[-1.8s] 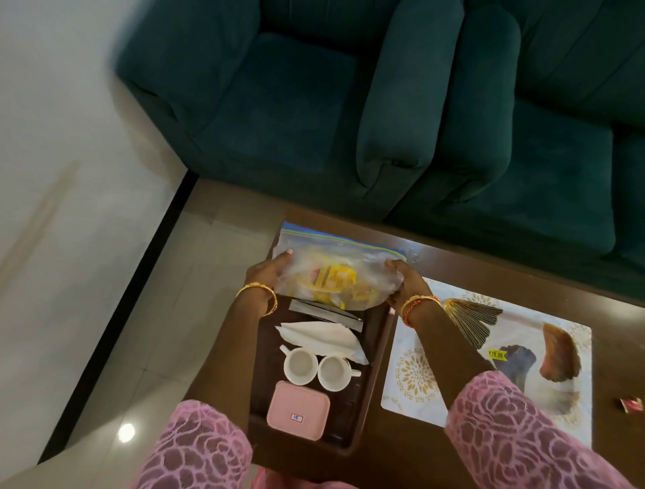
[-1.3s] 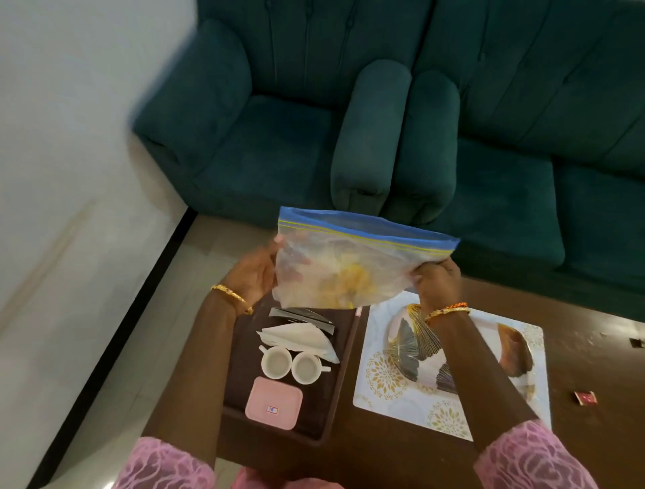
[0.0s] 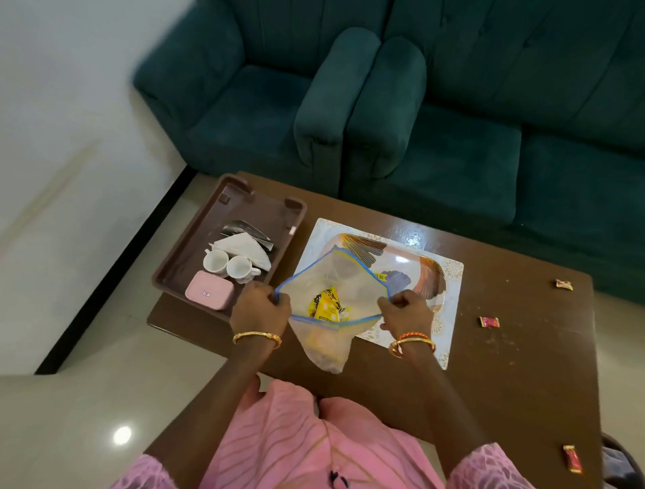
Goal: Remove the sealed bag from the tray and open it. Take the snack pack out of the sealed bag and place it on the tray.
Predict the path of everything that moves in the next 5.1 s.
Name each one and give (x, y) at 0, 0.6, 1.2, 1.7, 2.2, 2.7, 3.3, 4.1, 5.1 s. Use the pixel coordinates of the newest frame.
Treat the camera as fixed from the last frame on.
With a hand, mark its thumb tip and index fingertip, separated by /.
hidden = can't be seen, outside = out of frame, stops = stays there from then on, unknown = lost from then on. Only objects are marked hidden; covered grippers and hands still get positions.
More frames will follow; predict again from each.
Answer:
clear zip bag with blue seal: (331, 308) (311, 331) (310, 336) (310, 347) (310, 350) (358, 331) (370, 330) (368, 332) (359, 334)
yellow Zoff snack pack: hidden (312, 335) (314, 332) (304, 336) (339, 319) (434, 300) (429, 279) (429, 275) (438, 279)
yellow Zoff snack pack: hidden hidden hidden hidden (300, 326) (339, 324) (348, 325) (358, 326) (348, 323)
left hand: (280, 293)/(276, 307) (287, 313)/(283, 321) (273, 314)/(258, 330) (274, 315)/(273, 316) (286, 307)/(285, 312) (328, 296)/(326, 304) (349, 298)/(348, 307) (345, 298)/(342, 309) (335, 301)/(335, 310)
right hand: (380, 301)/(386, 306) (326, 307)/(328, 305) (303, 339)/(332, 331) (307, 336)/(306, 327) (337, 327)/(334, 307) (440, 301)/(444, 299) (432, 260)/(448, 257) (442, 271)/(447, 276) (418, 286)/(414, 274)

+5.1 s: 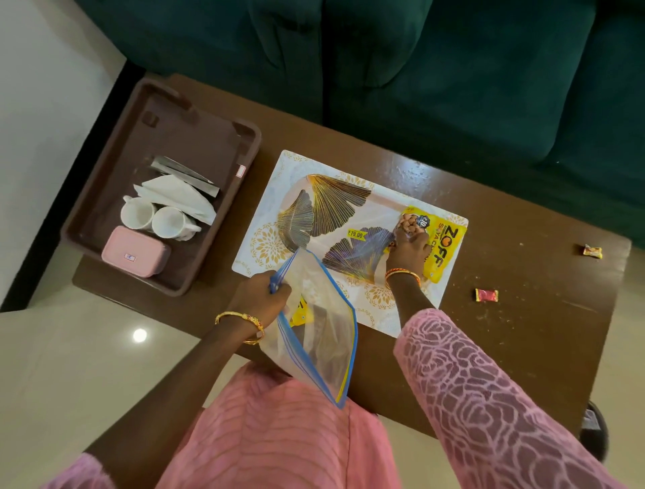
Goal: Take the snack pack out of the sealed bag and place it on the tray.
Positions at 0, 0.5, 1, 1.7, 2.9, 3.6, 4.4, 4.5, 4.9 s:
clear zip bag with blue seal: (312, 328) (291, 340) (272, 337) (238, 356) (263, 327) (300, 333) (258, 283) (266, 281) (288, 301)
yellow Zoff snack pack: (300, 313) (277, 320) (270, 313) (220, 328) (349, 296) (361, 291) (362, 291) (391, 291) (419, 282)
left hand: (285, 283)/(284, 295) (264, 296)/(253, 304) (210, 311)/(209, 308) (195, 312)/(200, 300) (313, 290)/(310, 295) (329, 279)/(326, 280) (318, 280)/(315, 283) (317, 281)/(313, 283) (271, 313)/(279, 306)
right hand: (405, 251)/(403, 234) (289, 319)/(278, 324) (256, 316)/(297, 303) (193, 351)/(219, 339) (367, 297)/(370, 276) (385, 290)/(385, 296) (398, 288)/(403, 290) (423, 289)/(428, 292) (439, 283)/(447, 286)

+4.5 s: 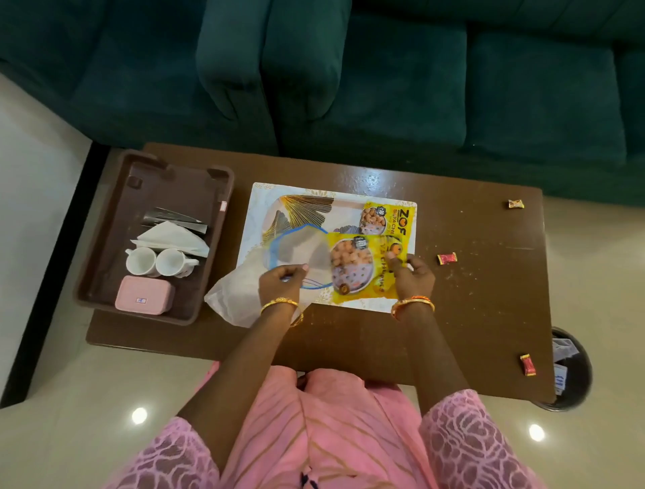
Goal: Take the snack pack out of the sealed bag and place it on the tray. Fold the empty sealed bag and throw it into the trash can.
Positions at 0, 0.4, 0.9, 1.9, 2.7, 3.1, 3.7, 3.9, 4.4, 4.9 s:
clear zip bag with blue seal: (267, 277) (289, 290) (291, 286) (293, 300) (246, 318) (244, 321) (247, 336) (249, 346) (286, 325) (276, 383)
yellow Zoff snack pack: (367, 266) (390, 259) (379, 252) stops
left hand: (307, 267)/(305, 271) (277, 304)/(282, 296) (296, 299)/(301, 292) (264, 284)/(231, 238) (203, 279)/(213, 282) (202, 316)/(190, 265) (211, 328)/(208, 293) (213, 354)/(218, 337) (271, 337)/(278, 312) (240, 350)/(257, 349)
right hand: (388, 254)/(394, 257) (405, 254)/(413, 256) (396, 246)/(398, 251) (332, 295)/(321, 283) (287, 322)/(306, 302) (291, 327)/(299, 296) (293, 329)/(312, 313) (300, 319)/(329, 299) (289, 330)/(360, 307) (323, 365)/(307, 364)

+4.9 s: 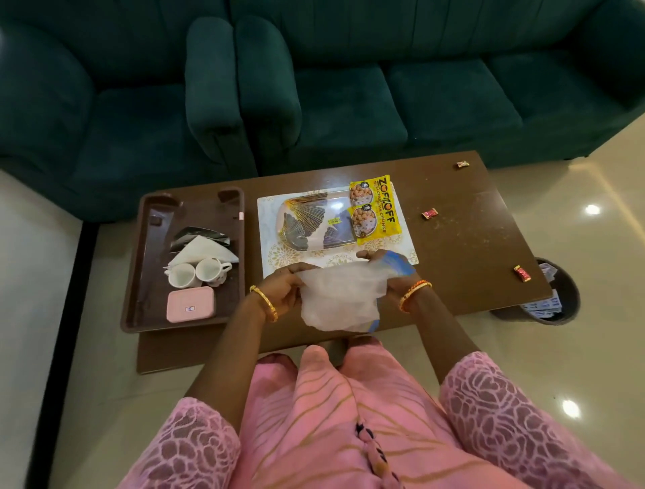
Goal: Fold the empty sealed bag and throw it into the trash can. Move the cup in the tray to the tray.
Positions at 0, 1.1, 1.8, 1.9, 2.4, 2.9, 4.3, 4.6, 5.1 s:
clear zip bag with blue seal: (345, 294) (447, 267) (597, 280) (587, 287) (549, 284) (590, 262) hidden hidden hidden
left hand: (308, 281)/(324, 267) (439, 258)/(424, 251) (574, 274)/(570, 267) (571, 279)/(564, 276) (544, 295)/(535, 293) (580, 270)/(576, 267) (271, 316)/(250, 309) (229, 310)/(215, 309) (172, 286)/(166, 289)
right hand: (375, 274)/(365, 265) (468, 278)/(466, 270) (594, 293)/(602, 300) (584, 298)/(592, 308) (546, 298)/(548, 307) (593, 279)/(584, 286) (300, 281)/(298, 279) (261, 271)/(262, 272) (222, 258)/(226, 262)

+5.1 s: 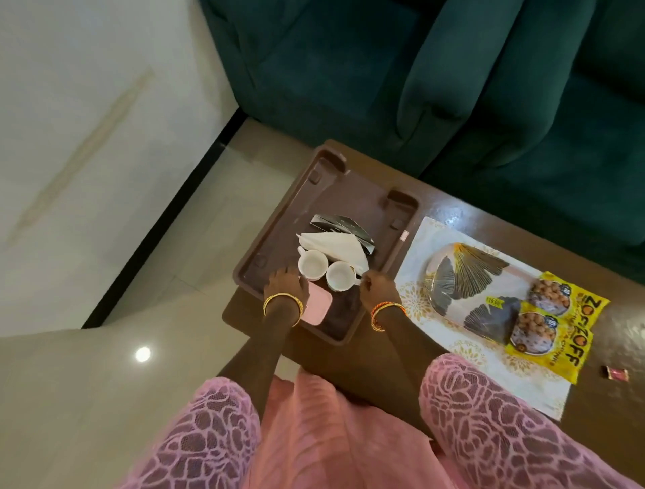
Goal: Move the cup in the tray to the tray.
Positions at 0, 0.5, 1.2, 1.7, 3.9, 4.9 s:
white cup: (313, 265) (313, 266) (391, 297) (472, 309) (518, 319) (516, 318)
white cup: (341, 275) (340, 276) (442, 303) (514, 324) (532, 292) (525, 291)
left hand: (302, 276)/(292, 269) (303, 261)/(296, 256) (382, 288)/(368, 294) (464, 299)/(450, 300) (511, 319)/(495, 311) (316, 264)/(298, 258)
right hand: (365, 281)/(364, 285) (351, 275)/(354, 279) (452, 308)/(450, 319) (526, 331)/(514, 339) (554, 302)/(551, 304) (354, 266)/(370, 259)

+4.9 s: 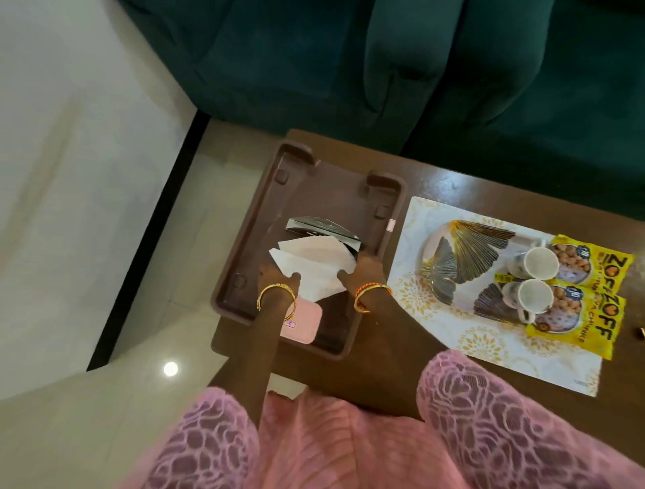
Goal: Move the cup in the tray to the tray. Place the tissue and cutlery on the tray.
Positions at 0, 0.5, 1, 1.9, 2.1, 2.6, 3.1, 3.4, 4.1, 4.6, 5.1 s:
white folded tissues: (314, 264) (311, 262) (304, 259) (318, 215) (310, 213) (307, 224) (304, 222) (305, 223) (448, 233) (479, 239) (485, 236)
steel tissue holder: (324, 230) (324, 230) (324, 230) (324, 230) (308, 230) (309, 241) (309, 236) (309, 236) (441, 229) (467, 237) (473, 231)
left hand: (297, 276)/(278, 271) (306, 266)/(296, 274) (307, 262)/(301, 265) (296, 251)/(294, 239) (297, 242)/(288, 227) (309, 249)/(303, 238) (303, 244)/(302, 234) (295, 243)/(291, 231) (424, 238)/(422, 223) (460, 248)/(461, 234) (475, 243)/(468, 226)
right hand: (339, 270)/(357, 258) (335, 265)/(353, 250) (320, 283)/(314, 274) (342, 220)/(335, 209) (330, 220)/(320, 210) (320, 243)/(321, 230) (304, 235)/(322, 213) (318, 235)/(322, 219) (468, 241)/(465, 224) (505, 244)/(498, 227) (512, 243)/(505, 226)

